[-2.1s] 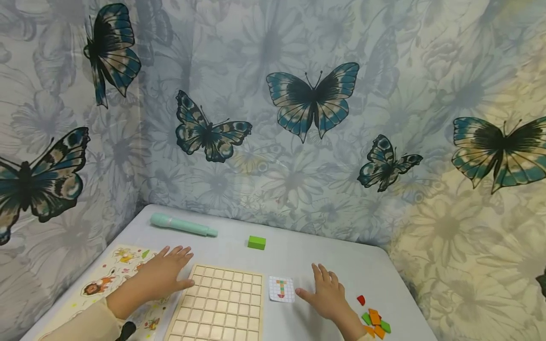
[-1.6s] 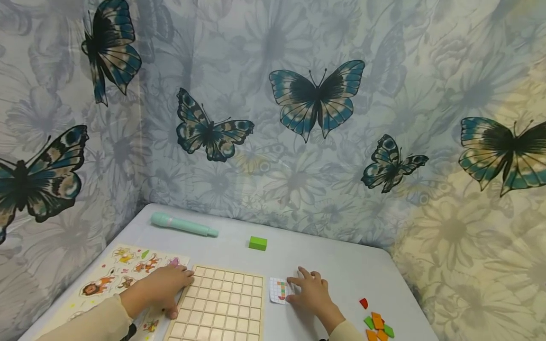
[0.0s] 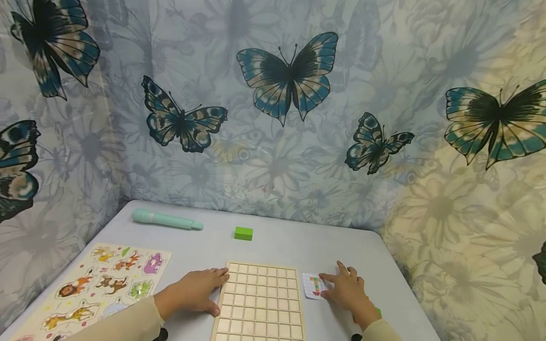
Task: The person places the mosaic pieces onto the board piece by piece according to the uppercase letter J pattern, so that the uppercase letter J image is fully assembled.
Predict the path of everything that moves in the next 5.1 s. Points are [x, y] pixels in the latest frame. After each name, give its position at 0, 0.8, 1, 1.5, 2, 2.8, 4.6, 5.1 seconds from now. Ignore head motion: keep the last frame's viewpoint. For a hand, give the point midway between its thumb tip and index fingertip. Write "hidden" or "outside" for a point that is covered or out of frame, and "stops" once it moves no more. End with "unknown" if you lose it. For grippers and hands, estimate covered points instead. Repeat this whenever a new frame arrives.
orange square tile: [366, 302] [366, 302] [366, 302] [366, 302] [366, 302] [354, 293] [251, 275] [251, 275]
right hand: [328, 286] [379, 303] [384, 311] [387, 315] [385, 312] [361, 298] [371, 293] [381, 310]

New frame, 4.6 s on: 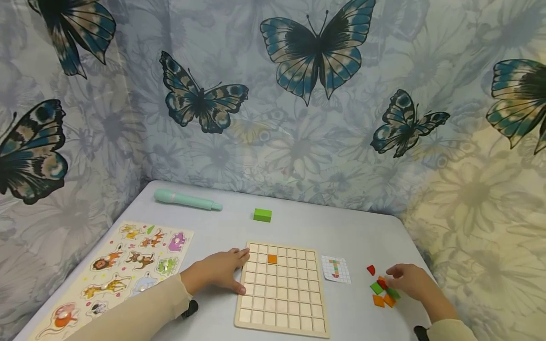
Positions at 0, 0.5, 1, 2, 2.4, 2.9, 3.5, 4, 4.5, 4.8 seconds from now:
green square tile: [393, 294] [393, 294] [394, 291] [284, 259] stops
orange square tile: [389, 300] [389, 300] [389, 300] [389, 300] [389, 300] [389, 300] [389, 298] [390, 300] [323, 267] [294, 261]
right hand: [393, 280] [402, 298] [402, 295] [293, 264] [291, 264] [302, 261] [395, 302] [401, 307] [335, 272] [306, 266]

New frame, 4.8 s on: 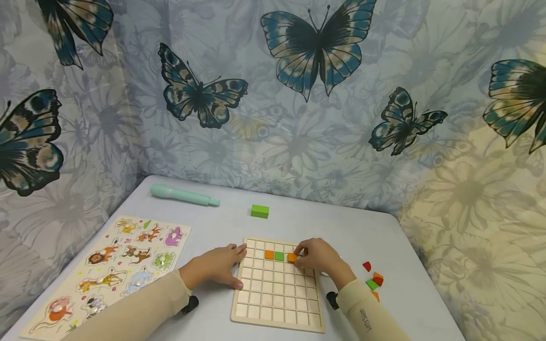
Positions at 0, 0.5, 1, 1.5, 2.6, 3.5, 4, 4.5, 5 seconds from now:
orange square tile: [376, 296] [376, 296] [376, 296] [376, 296] [371, 295] [367, 294] [297, 270] [280, 266] [278, 266]
right hand: [303, 262] [298, 259] [310, 256] [381, 288] [382, 300] [379, 298] [310, 273] [291, 271] [286, 269]

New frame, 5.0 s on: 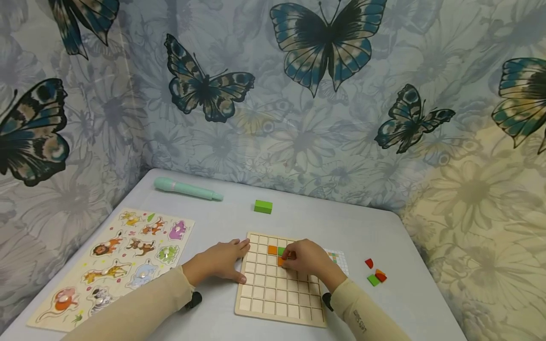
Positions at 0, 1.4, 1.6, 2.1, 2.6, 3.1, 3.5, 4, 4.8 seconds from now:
green square tile: [374, 280] [371, 282] [371, 283] [349, 274] [282, 270] stops
right hand: [290, 265] [382, 286] [382, 286] [360, 279] [294, 272] [291, 274] [297, 272] [395, 280] [393, 280]

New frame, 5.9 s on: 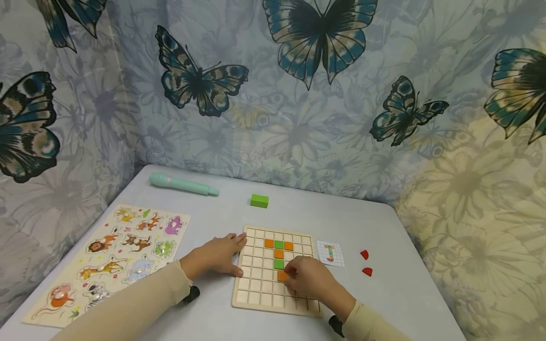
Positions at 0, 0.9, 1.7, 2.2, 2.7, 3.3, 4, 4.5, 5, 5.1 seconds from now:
red quarter-circle tile: [368, 271] [368, 271] [362, 269] [359, 269] [359, 270] [288, 285] [281, 286] stops
right hand: [295, 279] [287, 279] [376, 275] [367, 274] [370, 276] [297, 292] [287, 293] [287, 289] unknown

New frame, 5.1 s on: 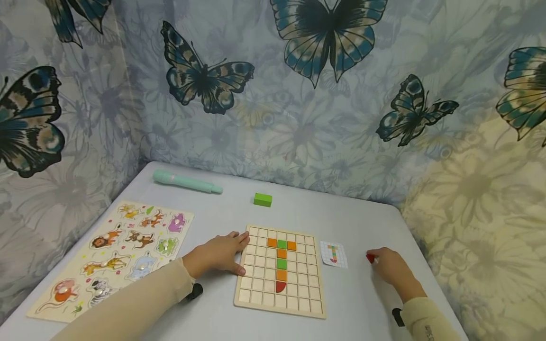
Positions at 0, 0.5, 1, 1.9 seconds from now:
red quarter-circle tile: [370, 257] [363, 257] [355, 254] hidden
right hand: [380, 260] [376, 262] [362, 264] unknown

